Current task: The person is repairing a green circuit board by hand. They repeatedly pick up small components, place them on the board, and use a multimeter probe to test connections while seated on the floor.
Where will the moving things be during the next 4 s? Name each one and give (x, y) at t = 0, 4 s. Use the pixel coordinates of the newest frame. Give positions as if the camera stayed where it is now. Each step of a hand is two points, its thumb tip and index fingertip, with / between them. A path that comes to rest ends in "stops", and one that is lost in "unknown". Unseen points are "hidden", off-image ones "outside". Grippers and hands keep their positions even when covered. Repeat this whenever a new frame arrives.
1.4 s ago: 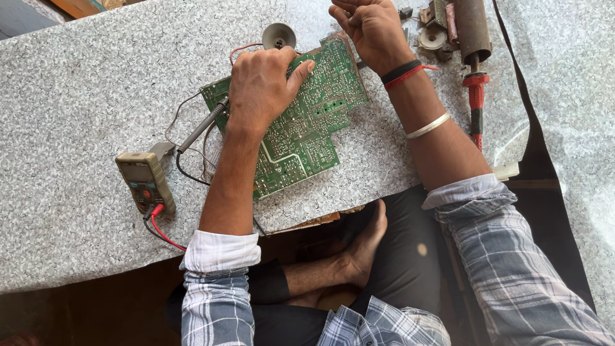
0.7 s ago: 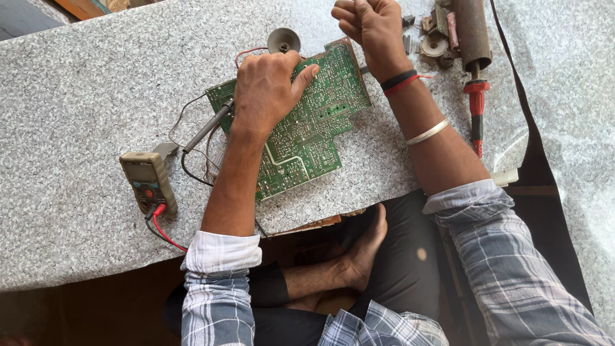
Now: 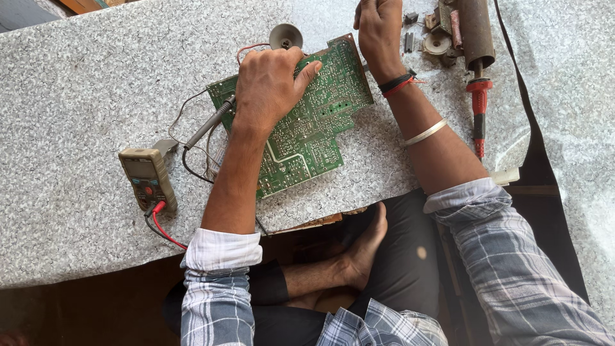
right hand: outside/(353, 6) (334, 34)/(334, 35)

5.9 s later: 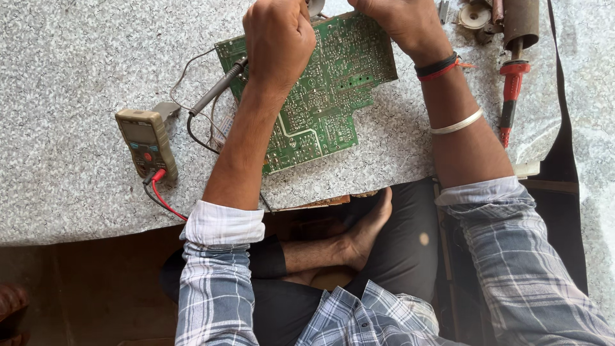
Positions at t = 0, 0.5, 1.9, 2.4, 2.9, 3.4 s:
green circuit board: (307, 92) (307, 92) (315, 96) (315, 96) (317, 102) (314, 102)
left hand: (291, 7)/(300, 20) (333, 12)/outside (357, 56)/(373, 2) (343, 21)/outside (351, 22)/(370, 5) (348, 26)/(365, 6)

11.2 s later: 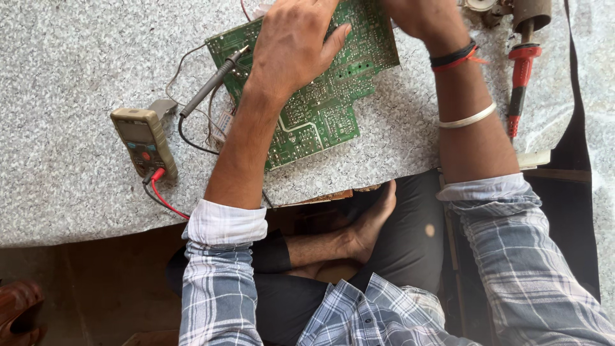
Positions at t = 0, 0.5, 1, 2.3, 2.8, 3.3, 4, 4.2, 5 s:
left hand: (347, 30)/outside (350, 30)/outside (345, 31)/outside (352, 42)/outside stops

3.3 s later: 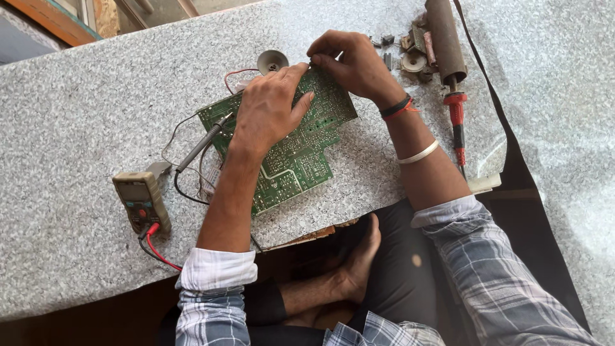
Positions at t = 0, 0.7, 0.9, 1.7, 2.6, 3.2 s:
right hand: (313, 60)/(311, 52) (312, 59)/(318, 54) (313, 58)/(320, 54) (315, 60)/(321, 59) stops

